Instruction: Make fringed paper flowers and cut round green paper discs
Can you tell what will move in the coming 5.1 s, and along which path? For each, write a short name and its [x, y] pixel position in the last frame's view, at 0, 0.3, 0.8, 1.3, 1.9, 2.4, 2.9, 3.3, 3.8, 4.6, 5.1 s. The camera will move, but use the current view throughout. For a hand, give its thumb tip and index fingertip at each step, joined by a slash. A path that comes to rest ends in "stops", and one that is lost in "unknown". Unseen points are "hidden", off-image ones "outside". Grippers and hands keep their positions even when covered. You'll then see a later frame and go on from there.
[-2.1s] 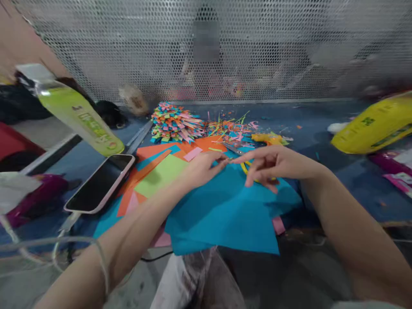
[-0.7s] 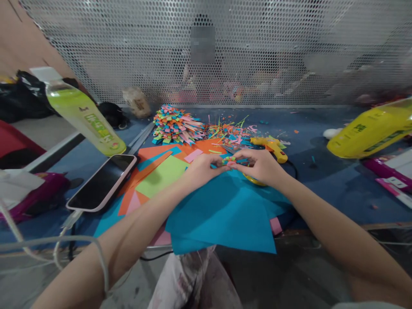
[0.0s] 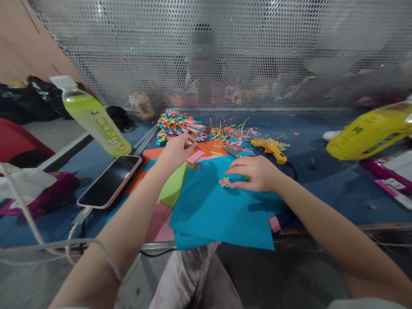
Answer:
yellow and red scissors: [237, 155] [237, 155] [237, 155] [237, 155] [237, 155] [237, 155] [237, 155] [237, 155] [246, 163] [248, 154] [243, 156]
pink paper rectangle: [196, 156] [196, 156] [199, 160] [197, 162] [193, 159] [192, 153] [187, 156] [190, 153] [190, 148] [202, 137] [198, 129]
left hand: [195, 144]/[194, 143] [201, 157]/[204, 145] [197, 165]/[210, 153] [194, 169]/[212, 154] [192, 168]/[207, 155] [198, 158]/[201, 148] [190, 160]/[186, 145] [184, 157]/[188, 144] [188, 155]/[190, 149] [207, 143]/[199, 143] [204, 134]/[198, 137]
right hand: [231, 185]/[226, 175] [229, 181]/[219, 169] [230, 181]/[220, 172] [229, 180]/[221, 174] [229, 180]/[221, 174] [229, 181]/[221, 174] [232, 172]/[225, 164] [238, 162]/[233, 159] [246, 168]/[253, 165] [255, 161]/[255, 149] [237, 162]/[245, 163]

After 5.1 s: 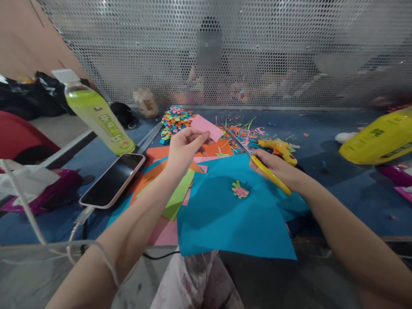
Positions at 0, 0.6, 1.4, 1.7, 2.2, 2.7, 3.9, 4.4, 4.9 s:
pink paper rectangle: [207, 128] [212, 134] [214, 135] [214, 134] [215, 135] [218, 137] [228, 152] [208, 161] [207, 171]
large blue paper sheet: [234, 210] [234, 210] [234, 210] [234, 210] [234, 210] [234, 210] [234, 210] [225, 206] [230, 204]
left hand: [212, 133]/[206, 137] [218, 137]/[212, 142] [218, 138]/[212, 142] [218, 140]/[212, 143] [219, 140]/[213, 143] [221, 141]/[214, 145] [230, 157]/[225, 161] [211, 164]/[204, 160] [215, 169]/[228, 161]
right hand: [246, 164]/[254, 166] [242, 170]/[252, 171] [243, 170]/[254, 169] [243, 169]/[252, 169] [243, 170]/[254, 169] [242, 170]/[258, 169] [242, 170]/[257, 168] [243, 165]/[258, 165] [240, 172]/[251, 174]

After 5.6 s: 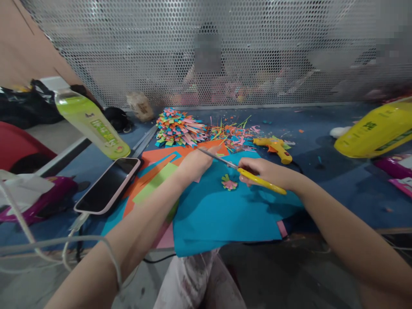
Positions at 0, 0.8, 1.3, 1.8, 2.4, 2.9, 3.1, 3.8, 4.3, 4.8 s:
yellow and red scissors: [241, 171] [250, 157] [249, 158] [245, 162] stops
narrow pink paper strip: [221, 158] [230, 158] [223, 155] [202, 136] [204, 137] [204, 137] [204, 137] [206, 139] [209, 141] [211, 144]
left hand: [213, 160]/[219, 151] [227, 154]/[219, 144] [231, 158]/[224, 151] [212, 139]/[200, 137] [214, 141]/[203, 138] [214, 141]/[204, 138] [214, 141]/[204, 138] [218, 144]/[208, 141] [219, 145]/[208, 142] [221, 149]/[210, 144]
right hand: [236, 180]/[242, 176] [236, 168]/[245, 154] [235, 167]/[244, 155] [235, 168]/[243, 165] [234, 170]/[244, 167] [235, 172]/[248, 169] [235, 172]/[249, 169] [235, 171]/[249, 168] [236, 171]/[251, 168] [235, 171]/[247, 167]

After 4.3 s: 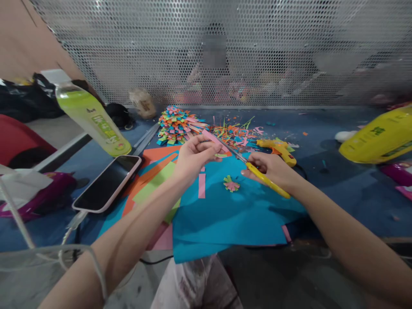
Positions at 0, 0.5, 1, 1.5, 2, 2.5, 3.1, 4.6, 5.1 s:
left hand: [224, 145]/[212, 142] [226, 150]/[214, 144] [225, 149]/[213, 143] [223, 149]/[214, 141] [220, 143]/[212, 144] [220, 140]/[215, 147] [221, 140]/[216, 150] [223, 141]/[218, 149] [220, 140]/[215, 146]

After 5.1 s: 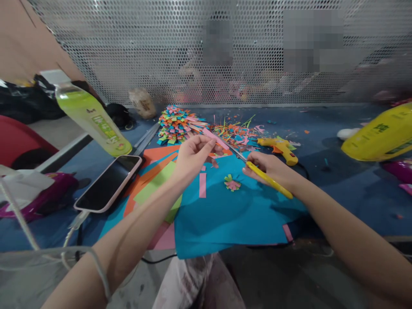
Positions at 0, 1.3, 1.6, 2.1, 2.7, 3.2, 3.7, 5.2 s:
narrow pink paper strip: [216, 139] [217, 142] [218, 142] [221, 144] [221, 144] [223, 146] [224, 148] [217, 134]
left hand: [220, 138]/[215, 145] [222, 139]/[216, 146] [223, 139]/[216, 147] [226, 143]/[217, 150] [226, 144]/[218, 150] [228, 146]/[220, 152] [229, 148]/[220, 153] [215, 144]/[212, 143]

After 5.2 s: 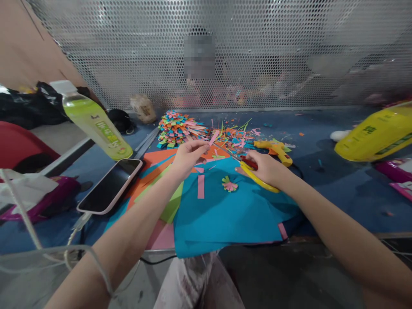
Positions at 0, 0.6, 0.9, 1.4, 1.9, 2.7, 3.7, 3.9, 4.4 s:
yellow and red scissors: [243, 165] [243, 165] [243, 165] [249, 167] [251, 170] [260, 173] stops
narrow pink paper strip: [214, 138] [219, 143] [214, 153] hidden hidden hidden hidden hidden hidden
left hand: [212, 147]/[210, 146] [215, 150]/[214, 151] [213, 157]/[212, 158] [206, 168]/[218, 155] [211, 164]/[217, 143] [205, 161]/[212, 136] [209, 160]/[213, 138] [210, 156]/[208, 131] [209, 154]/[215, 136]
right hand: [238, 170]/[249, 166] [237, 171]/[252, 169] [238, 169]/[252, 168] [245, 170]/[257, 164] [250, 174]/[258, 164] [220, 155]/[213, 145] [225, 148]/[219, 143] [228, 162]/[222, 157] [232, 158]/[224, 151]

